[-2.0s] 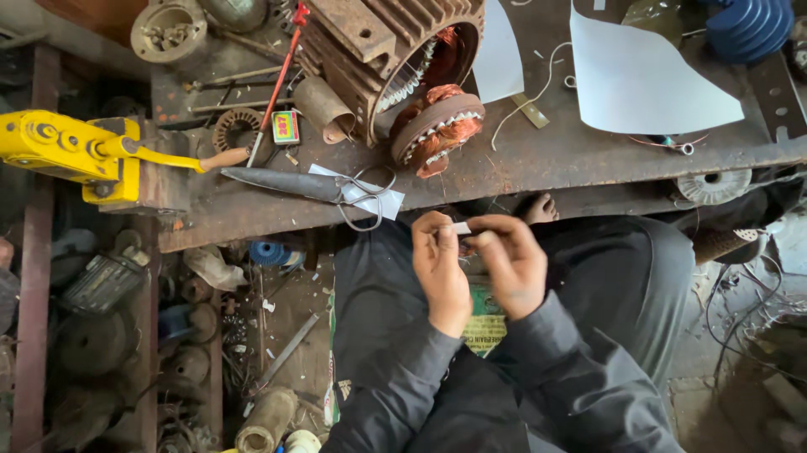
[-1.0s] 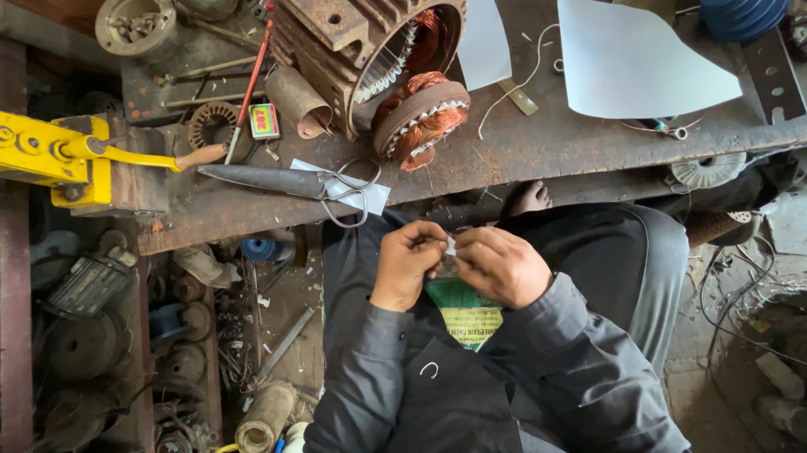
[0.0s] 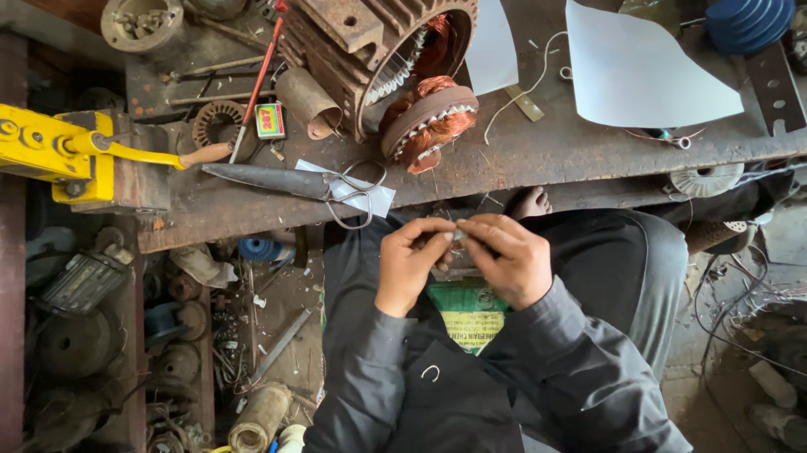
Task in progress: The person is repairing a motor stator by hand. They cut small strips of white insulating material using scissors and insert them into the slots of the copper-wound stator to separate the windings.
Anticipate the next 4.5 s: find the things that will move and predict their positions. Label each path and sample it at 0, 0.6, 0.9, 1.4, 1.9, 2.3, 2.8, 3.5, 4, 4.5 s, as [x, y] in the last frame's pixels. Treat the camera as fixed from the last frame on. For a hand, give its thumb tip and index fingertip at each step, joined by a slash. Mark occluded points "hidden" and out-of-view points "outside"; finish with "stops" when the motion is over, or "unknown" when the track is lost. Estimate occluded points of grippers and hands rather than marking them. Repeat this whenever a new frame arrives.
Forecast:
copper-wound stator: [429, 123] [432, 121] [440, 123] [441, 122] [440, 127] [440, 126] [437, 123] [417, 125] [409, 131] [403, 137]
left hand: [449, 235]/[452, 224] [420, 167]/[379, 136] [428, 169]/[388, 136] [426, 170]/[388, 136] [425, 175]/[390, 137] [424, 174]/[389, 136] [426, 172]/[386, 136] [394, 169]/[368, 146] [386, 174]/[359, 153] [378, 180]/[352, 158]
right hand: [466, 239]/[464, 220] [457, 155]/[466, 145] [457, 152]/[466, 140] [453, 151]/[469, 136] [460, 157]/[467, 149] [459, 168]/[458, 150] [457, 170]/[458, 147] [453, 177]/[455, 153] stops

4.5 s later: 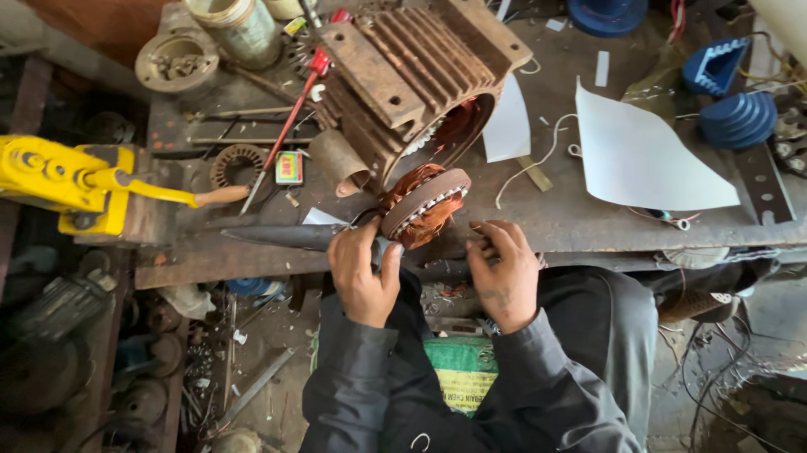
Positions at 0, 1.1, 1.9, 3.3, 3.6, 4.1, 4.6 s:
copper-wound stator: [425, 204] [437, 204] [447, 188] [469, 175] [469, 179] [467, 177] [456, 182]
left hand: [397, 242]/[374, 220] [408, 238]/[392, 216] [411, 224]/[396, 203] [420, 201]/[415, 168] [420, 198]/[417, 167] [421, 205]/[416, 177] [347, 267]/[336, 253]
right hand: [473, 245]/[475, 225] [476, 238]/[479, 216] [454, 252]/[461, 215] [454, 250]/[459, 218] [454, 250]/[463, 220] [451, 262]/[452, 229] [412, 289]/[405, 269]

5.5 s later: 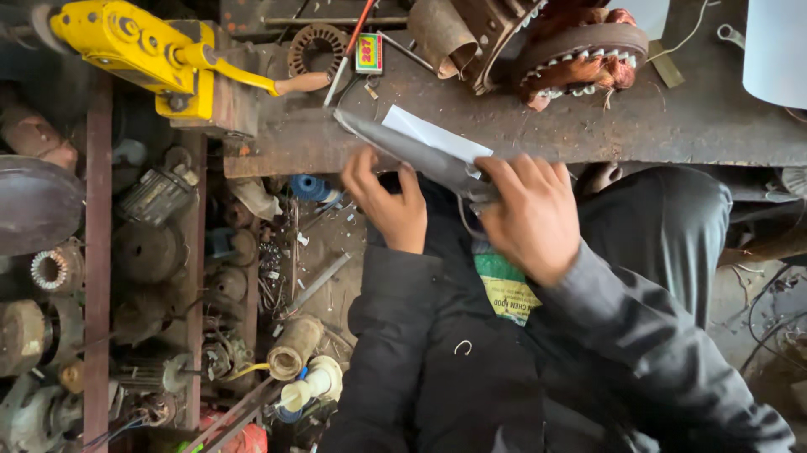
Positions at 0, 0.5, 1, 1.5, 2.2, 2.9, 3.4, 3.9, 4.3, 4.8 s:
large metal scissors: [441, 166] [413, 226] [476, 189] [467, 187] [424, 186] [422, 191] [423, 190] [422, 179] [397, 126] [413, 167]
long white insulation strip: [435, 136] [452, 145] [386, 108] [462, 47] [424, 102] [408, 109] [404, 111] [413, 113] stops
small white insulation piece: hidden hidden hidden hidden hidden hidden hidden [370, 140] [335, 136] [357, 132]
left hand: [406, 164]/[372, 145] [452, 178]/[404, 125] [377, 154]/[368, 156] [401, 133]/[384, 105] [375, 150]/[370, 136] [372, 154]/[365, 143] [374, 151]/[369, 139] [369, 145]/[361, 130] [335, 142]/[320, 134] [357, 138]/[350, 124]
right hand: [497, 206]/[479, 158] [483, 273]/[461, 218] [494, 253]/[469, 211] [474, 269]/[462, 213] [441, 256]/[432, 223] [441, 258]/[429, 224] [442, 254]/[429, 221] [435, 238]/[431, 199] [431, 163]/[430, 112] [446, 224]/[426, 202]

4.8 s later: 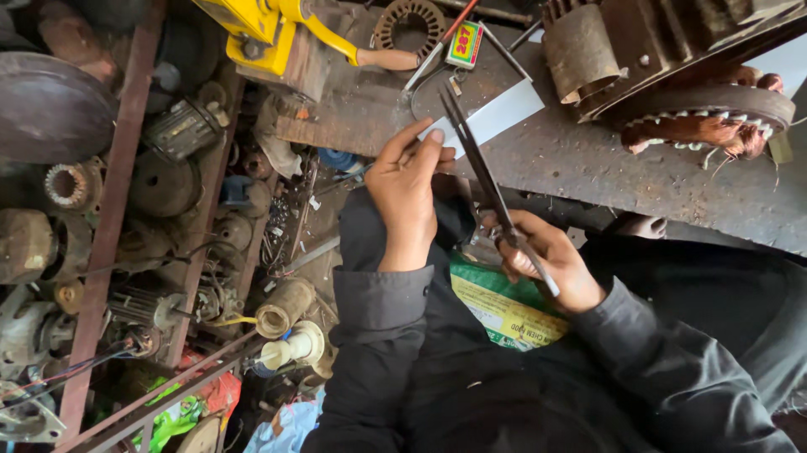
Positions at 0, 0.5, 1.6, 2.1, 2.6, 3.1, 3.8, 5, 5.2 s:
large metal scissors: [488, 185] [500, 190] [456, 113] stops
small white insulation piece: [435, 132] [455, 137] [518, 184] [592, 223] [617, 230] [607, 225] [651, 245] [621, 246] [614, 247]
left hand: [434, 139]/[429, 121] [456, 140]/[451, 123] [499, 178]/[497, 164] [571, 222]/[578, 212] [600, 231]/[602, 213] [601, 223]/[599, 226] [623, 246]/[624, 237] [606, 240]/[608, 229] [600, 239]/[601, 232]
right hand: [512, 257]/[487, 222] [513, 276]/[501, 236] [538, 196]/[546, 165] [615, 243]/[625, 219] [640, 230]/[637, 223] [615, 232]/[625, 226] [665, 254]/[675, 244] [643, 251]/[642, 244] [637, 249]/[637, 243]

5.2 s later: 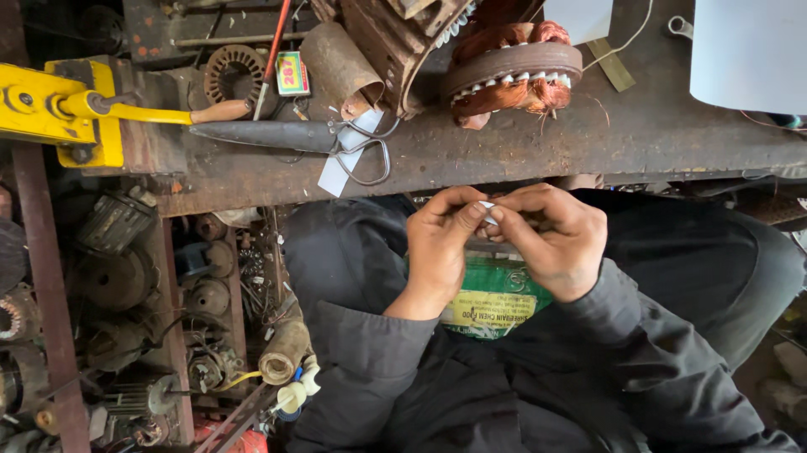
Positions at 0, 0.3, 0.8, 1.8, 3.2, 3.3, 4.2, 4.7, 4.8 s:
small white insulation piece: [488, 211] [499, 220] [507, 239] [504, 210] [514, 209] [511, 210] [487, 197] [476, 218] [475, 222]
left hand: [478, 207]/[480, 198] [488, 222]/[491, 222] [505, 225]/[500, 203] [503, 208]/[501, 208] [504, 219]/[499, 210] [503, 214]/[497, 210] [475, 204]/[469, 199] [462, 213]/[465, 204] [463, 215]/[468, 207]
right hand: [501, 209]/[500, 203] [502, 215]/[504, 203] [510, 237]/[518, 223] [506, 202]/[513, 196] [513, 212]/[507, 191] [510, 210]/[509, 196] [503, 197]/[501, 182] [489, 238]/[489, 219] [486, 238]/[488, 220]

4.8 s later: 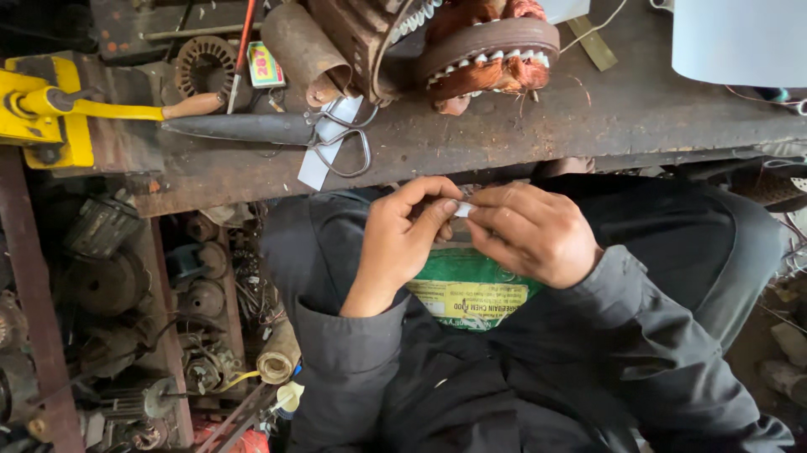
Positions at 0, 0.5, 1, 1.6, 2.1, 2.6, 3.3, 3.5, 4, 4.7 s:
copper-wound stator: [489, 53] [489, 53] [523, 37] [479, 71] [471, 82] [471, 79] [471, 77] [470, 80] [504, 109] [536, 130]
small white insulation piece: [463, 209] [487, 126] hidden hidden hidden hidden hidden hidden hidden hidden
left hand: [452, 203]/[456, 195] [403, 116]/[410, 89] [499, 52]/outside [469, 105]/[423, 44] [457, 109]/[422, 47] [457, 105]/[429, 50] [461, 105]/[432, 47] [458, 108]/[430, 50] [516, 155]/[463, 92] [568, 197]/[524, 129]
right hand: [474, 224]/[475, 206] [498, 138]/[498, 120] [522, 105]/[534, 100] [509, 95]/[516, 83] [514, 107]/[517, 91] [512, 110]/[513, 91] [507, 102]/[514, 92] [510, 104]/[518, 95] [508, 104]/[518, 98] [516, 131]/[527, 105]

